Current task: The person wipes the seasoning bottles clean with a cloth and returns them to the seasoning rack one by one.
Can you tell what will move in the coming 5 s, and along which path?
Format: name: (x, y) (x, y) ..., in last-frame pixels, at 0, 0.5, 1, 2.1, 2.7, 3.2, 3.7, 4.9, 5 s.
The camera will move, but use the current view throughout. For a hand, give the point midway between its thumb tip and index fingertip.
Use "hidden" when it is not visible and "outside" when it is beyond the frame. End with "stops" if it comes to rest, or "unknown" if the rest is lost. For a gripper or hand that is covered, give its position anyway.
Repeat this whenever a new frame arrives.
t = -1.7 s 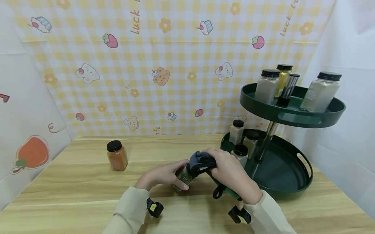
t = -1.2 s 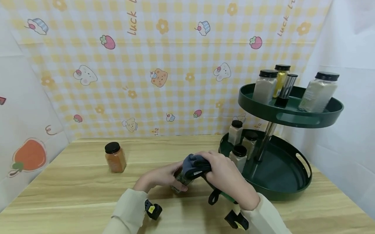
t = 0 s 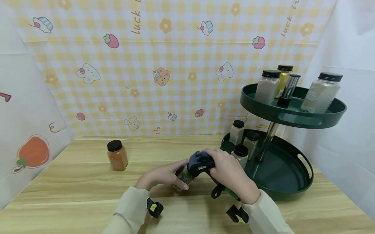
green herb seasoning bottle: (185, 176) (180, 178) (181, 177) (180, 176) (176, 176) (179, 175) (174, 174) (177, 174) (178, 175)
gray and green cloth: (202, 165) (198, 168) (198, 167) (205, 166) (192, 174) (197, 176) (186, 175) (192, 174) (195, 175)
left hand: (190, 179) (190, 177) (189, 175) (182, 170) (184, 177) stops
right hand: (205, 161) (199, 163) (199, 163) (203, 160) (187, 174) (198, 176) (188, 176) (193, 175) (196, 175)

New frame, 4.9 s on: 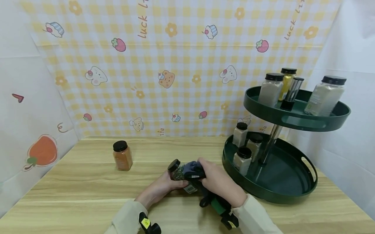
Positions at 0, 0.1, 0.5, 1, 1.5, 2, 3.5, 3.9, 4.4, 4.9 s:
green herb seasoning bottle: (180, 175) (182, 175) (178, 174) (181, 175) (179, 173) (181, 174) (174, 170) (181, 174) (173, 170) (180, 174)
gray and green cloth: (196, 175) (198, 175) (193, 175) (198, 175) (194, 176) (197, 176) (189, 176) (197, 174) (187, 177) (195, 175)

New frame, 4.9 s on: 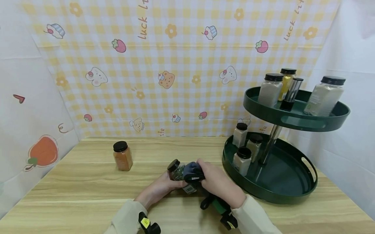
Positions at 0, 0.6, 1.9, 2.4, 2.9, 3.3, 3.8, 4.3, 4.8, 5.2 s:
gray and green cloth: (195, 175) (189, 176) (196, 177) (202, 179) (201, 175) (196, 175) (192, 175) (196, 176) (193, 175) (199, 178)

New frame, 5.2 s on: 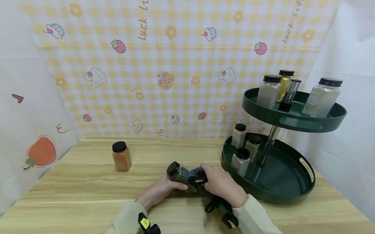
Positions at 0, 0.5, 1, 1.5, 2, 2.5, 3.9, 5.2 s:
green herb seasoning bottle: (182, 176) (173, 172) (181, 176) (175, 173) (179, 175) (180, 176) (171, 163) (172, 164)
gray and green cloth: (198, 178) (188, 178) (197, 178) (191, 176) (193, 177) (195, 177) (195, 182) (197, 182)
left hand: (186, 182) (186, 180) (186, 181) (187, 180) (186, 181) (186, 181) (175, 165) (175, 164)
right hand: (200, 181) (190, 179) (199, 179) (192, 177) (195, 177) (197, 179) (191, 167) (194, 165)

